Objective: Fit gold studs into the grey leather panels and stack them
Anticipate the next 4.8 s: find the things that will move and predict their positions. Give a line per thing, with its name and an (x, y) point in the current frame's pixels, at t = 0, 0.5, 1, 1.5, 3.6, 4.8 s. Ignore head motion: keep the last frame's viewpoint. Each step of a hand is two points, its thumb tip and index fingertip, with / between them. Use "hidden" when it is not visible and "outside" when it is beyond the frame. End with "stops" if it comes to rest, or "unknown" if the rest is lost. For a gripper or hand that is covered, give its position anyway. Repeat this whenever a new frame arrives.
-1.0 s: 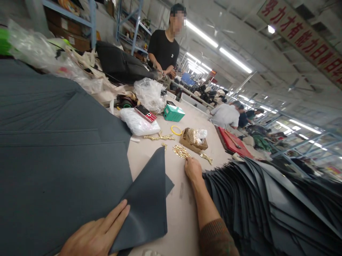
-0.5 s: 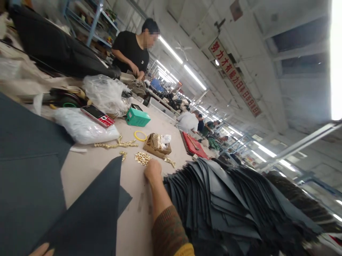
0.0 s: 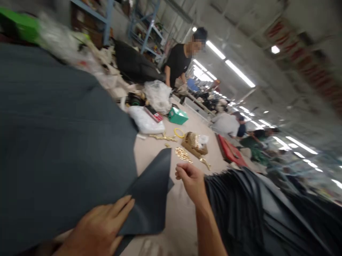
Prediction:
grey leather panel: (150, 196) (143, 195) (142, 195) (142, 197) hidden hidden
left hand: (106, 232)/(131, 206) (116, 236)/(128, 213) stops
right hand: (173, 169)/(170, 169) (130, 199)/(125, 205) (129, 199)/(125, 205) (129, 198)/(126, 204) (273, 221)/(277, 212) (73, 215)/(63, 218)

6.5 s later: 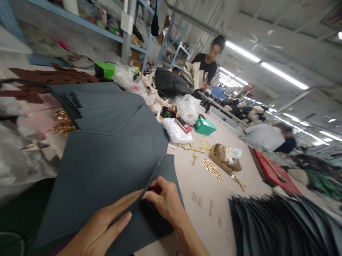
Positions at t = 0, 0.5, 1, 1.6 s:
grey leather panel: (149, 208) (165, 203) (179, 200) (176, 196)
right hand: (143, 195)/(149, 193) (215, 179)/(213, 177) (222, 179)/(219, 180) (165, 197)/(162, 203)

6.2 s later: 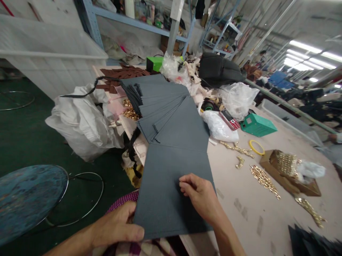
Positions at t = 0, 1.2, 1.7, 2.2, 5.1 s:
grey leather panel: (174, 188) (189, 193) (198, 195) (207, 197) (251, 214)
left hand: (147, 230)/(155, 222) (172, 192)/(178, 179) unknown
right hand: (181, 183)/(177, 185) (183, 180)/(189, 178) (256, 185)/(253, 180) (264, 184)/(263, 185) outside/(326, 217)

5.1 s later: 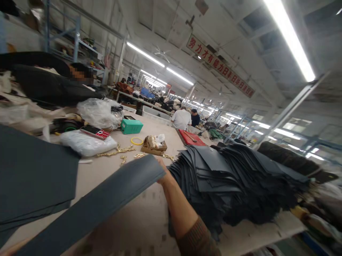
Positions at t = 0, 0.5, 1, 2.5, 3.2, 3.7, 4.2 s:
grey leather panel: (102, 203) (211, 145) (190, 157) stops
grey leather panel: (33, 172) (33, 172) (33, 172) outside (46, 228) outside outside
right hand: (142, 160)/(141, 165) (221, 153)/(219, 151) unknown

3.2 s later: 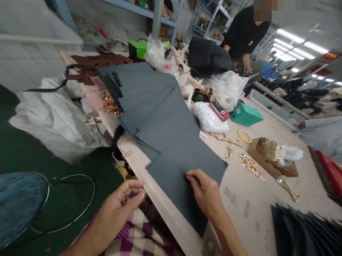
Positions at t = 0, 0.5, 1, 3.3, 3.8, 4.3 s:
grey leather panel: (187, 174) (192, 206) (202, 223) hidden hidden hidden
handful of gold studs: (126, 200) (133, 195) hidden hidden hidden hidden
left hand: (142, 191)/(142, 187) (152, 193)/(148, 183) unknown
right hand: (190, 176)/(186, 176) (194, 208)/(190, 214) (213, 207)/(208, 206) (249, 174)/(244, 169) unknown

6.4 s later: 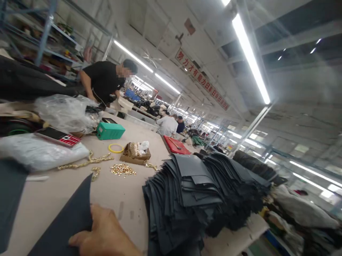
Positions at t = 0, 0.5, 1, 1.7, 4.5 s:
grey leather panel: (67, 224) (196, 154) hidden hidden hidden
grey leather panel: (11, 199) (11, 199) (11, 199) (11, 199) outside
right hand: (62, 249)/(77, 218) (208, 156)/(206, 152) (184, 176)/(185, 169) outside (69, 240)/(70, 247)

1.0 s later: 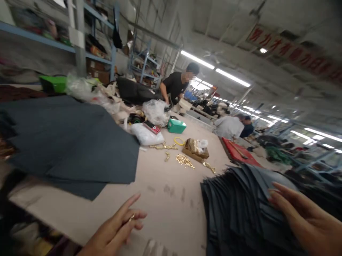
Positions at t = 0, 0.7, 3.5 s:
grey leather panel: (97, 151) (97, 151) (140, 220)
handful of gold studs: (132, 218) (111, 222) hidden
left hand: (133, 216)/(138, 196) (115, 222)/(124, 191) (122, 244)/(122, 244)
right hand: (273, 196)/(272, 187) (121, 217)/(109, 221) (160, 194)/(160, 198)

